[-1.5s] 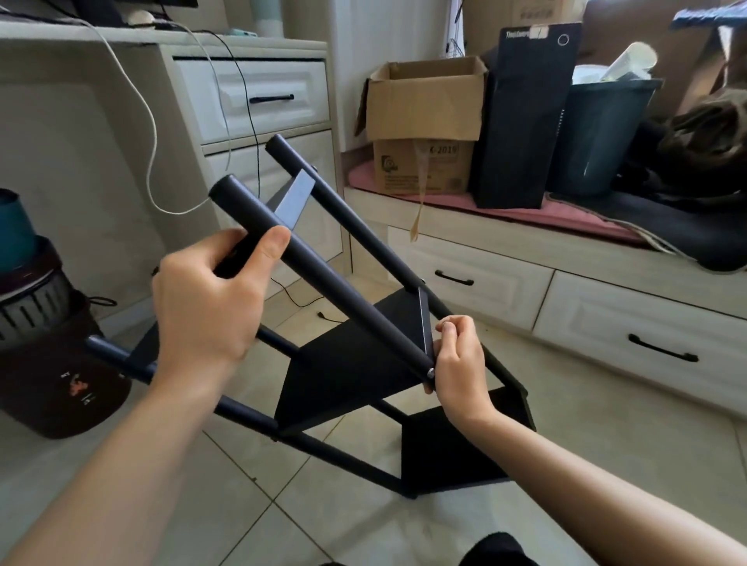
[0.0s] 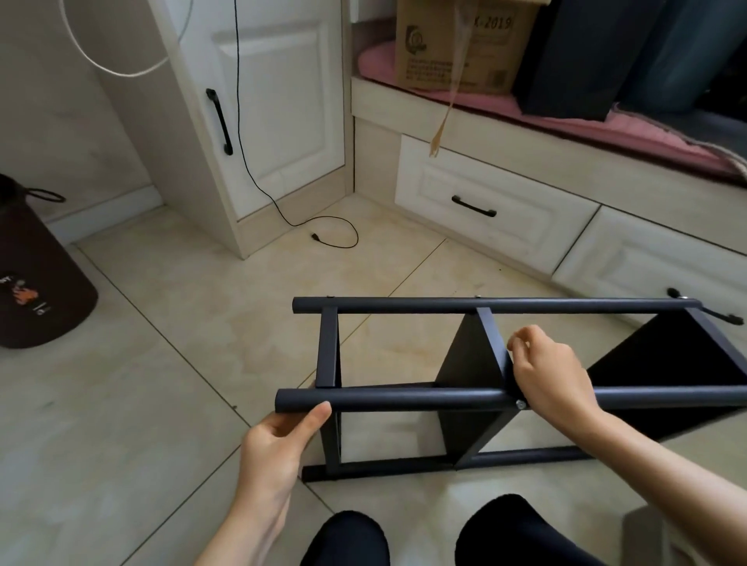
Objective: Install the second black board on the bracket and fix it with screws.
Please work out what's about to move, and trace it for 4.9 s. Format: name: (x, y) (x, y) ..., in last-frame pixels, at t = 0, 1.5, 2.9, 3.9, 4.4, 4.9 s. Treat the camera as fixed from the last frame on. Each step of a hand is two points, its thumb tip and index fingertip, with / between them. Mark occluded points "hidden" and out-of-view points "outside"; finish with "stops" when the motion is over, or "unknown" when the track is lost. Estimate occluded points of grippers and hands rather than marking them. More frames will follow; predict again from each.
black three-tier shelf rack: (479, 379) (452, 359) (457, 356) (453, 351) stops
left hand: (327, 410)/(321, 401) (330, 430)/(309, 398) (336, 415)/(337, 368) (339, 414)/(333, 371) stops
right hand: (522, 337)/(515, 350) (321, 299)/(316, 296) (355, 347)/(349, 351) (350, 397)/(347, 395) (335, 401)/(336, 398) (336, 408)/(326, 407)

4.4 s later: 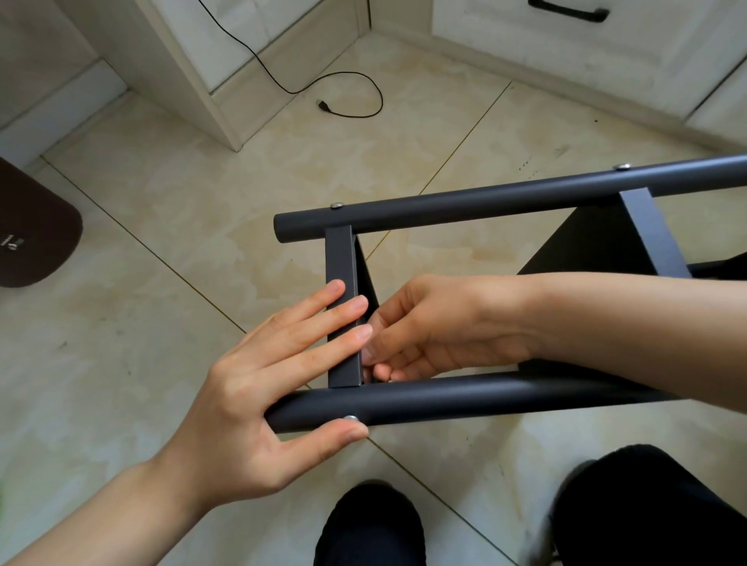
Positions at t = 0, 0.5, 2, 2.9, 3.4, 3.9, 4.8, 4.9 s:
right hand: (365, 364)/(365, 364) (368, 372)/(354, 366) (344, 370)/(338, 388) (352, 370)/(355, 387) (351, 370)/(355, 388) (351, 372)/(355, 387) (354, 374)/(360, 386) (354, 372)/(365, 386)

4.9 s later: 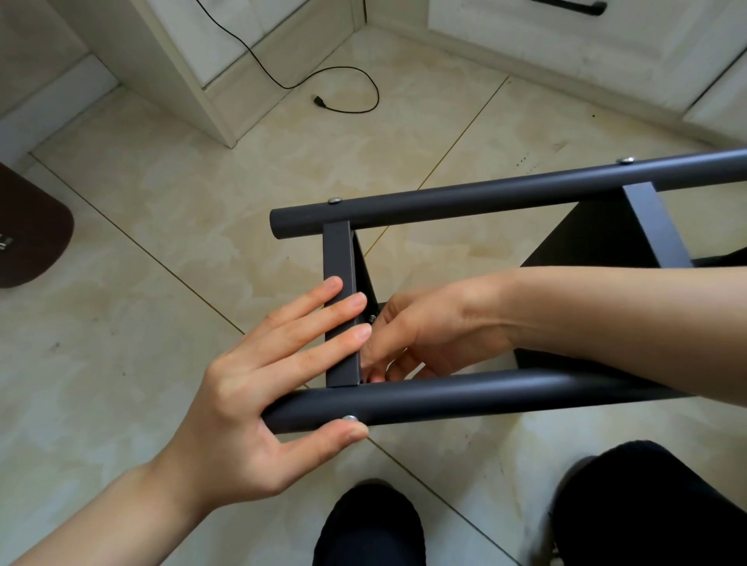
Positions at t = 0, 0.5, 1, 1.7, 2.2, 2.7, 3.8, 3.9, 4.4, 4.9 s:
black three-tier shelf rack: (589, 266) (590, 264) (597, 267) (608, 282) (595, 280) (608, 274) hidden hidden hidden hidden
left hand: (371, 397)/(356, 322) (372, 397)/(357, 321) (364, 410)/(363, 319) (361, 421)/(315, 333) (400, 427)/(359, 350) (348, 371)/(334, 296) unknown
right hand: (351, 372)/(363, 386) (352, 374)/(362, 388) (389, 380)/(357, 378) (362, 419)/(352, 387) (361, 410)/(352, 390) (269, 380)/(332, 350) unknown

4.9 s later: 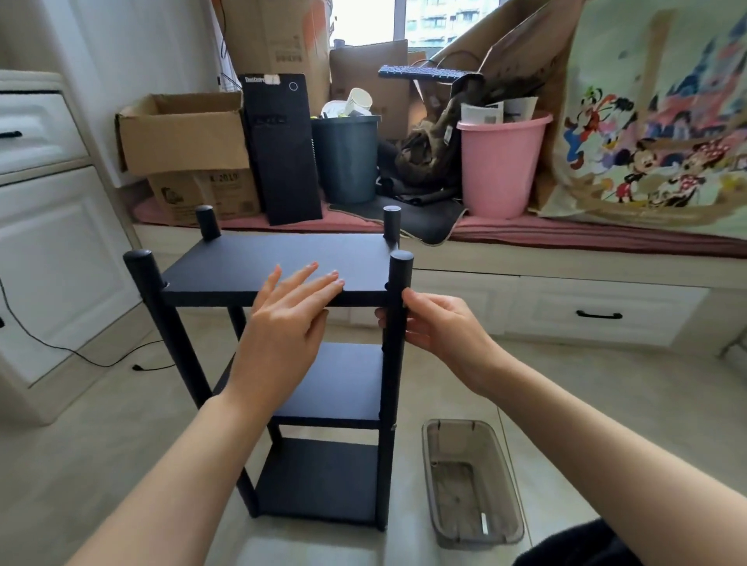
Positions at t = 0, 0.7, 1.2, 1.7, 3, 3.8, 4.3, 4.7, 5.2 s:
black three-tier shelf rack: (327, 383) (297, 380) (319, 377) (321, 367) (316, 369) (296, 387) (300, 375) (365, 370) (376, 384)
small silver wrench: (484, 523) (484, 523) (484, 523) hidden hidden hidden hidden (399, 285) (403, 266)
left hand: (318, 310)/(333, 280) (397, 346)/(384, 329) (411, 348)/(406, 336) (408, 351)/(405, 342) (404, 348)/(403, 344) (410, 379)/(406, 368) (386, 369)/(382, 366) (345, 319)/(352, 312) (335, 295)/(344, 288)
right hand: (404, 290)/(380, 305) (462, 380)/(454, 396) (474, 489)/(482, 493) (476, 507)/(475, 508) (478, 471)/(474, 469) (405, 298)/(398, 312) (380, 295)/(376, 312) (406, 276)/(400, 293) (411, 257)/(401, 272)

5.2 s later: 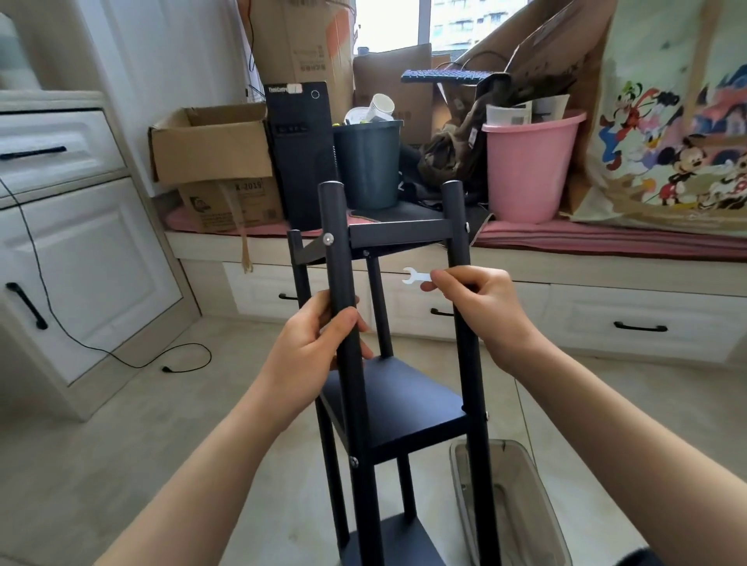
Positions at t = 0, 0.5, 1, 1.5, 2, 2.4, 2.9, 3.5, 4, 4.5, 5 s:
black three-tier shelf rack: (391, 403) (407, 392) (441, 389) (457, 393) (459, 391) (465, 392) (464, 396) (466, 397) (458, 396) stops
small silver wrench: (420, 278) (447, 275) (459, 271) (454, 254) (467, 250) (461, 248) (460, 247) (457, 249) (462, 249) (464, 249) (451, 246)
left hand: (349, 307)/(359, 299) (368, 300)/(361, 282) (417, 298)/(406, 286) (433, 303)/(424, 289) (437, 303)/(427, 283) (446, 306)/(434, 283) (446, 305)/(434, 283) (440, 309)/(431, 287) (435, 306)/(425, 283) (432, 305)/(423, 285) (432, 309)/(428, 291)
right hand: (430, 268)/(419, 284) (456, 271)/(442, 289) (473, 277)/(477, 292) (461, 267)/(437, 274) (461, 263)/(448, 263) (456, 260)/(442, 275) (453, 255)/(445, 280) (443, 251)/(434, 260) (457, 262)/(442, 272) (454, 255)/(446, 275) (440, 251)/(431, 259)

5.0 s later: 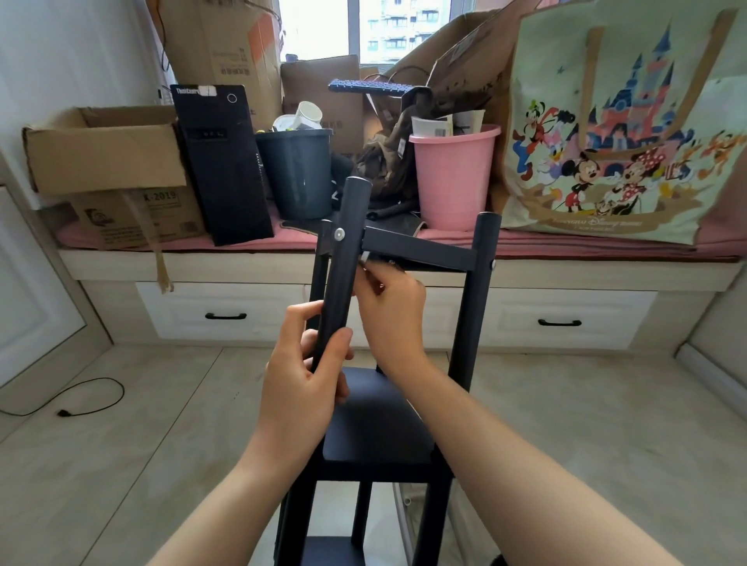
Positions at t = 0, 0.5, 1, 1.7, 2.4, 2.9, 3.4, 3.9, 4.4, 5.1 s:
black three-tier shelf rack: (373, 425) (367, 424) (368, 427) (369, 425) (367, 425) (357, 424) (337, 417) (325, 412) (319, 404) (308, 399)
small silver wrench: (364, 259) (367, 261) (370, 266) (368, 259) (358, 256) (355, 263) (453, 265) (433, 266) (394, 260) (323, 255)
left hand: (344, 329)/(338, 310) (336, 326)/(332, 305) (340, 326)/(332, 303) (336, 324)/(329, 306) (339, 329)/(334, 308) (327, 325)/(320, 296) (307, 343)/(290, 286) (285, 338)/(267, 286) (260, 328)/(241, 288) (303, 345)/(313, 345)
right hand: (356, 265)/(348, 273) (360, 273)/(349, 287) (374, 284)/(367, 306) (364, 271)/(352, 291) (352, 259)/(339, 279) (348, 277)/(335, 293) (443, 283)/(435, 310) (419, 282)/(424, 295) (379, 278)/(373, 290) (312, 273)/(290, 291)

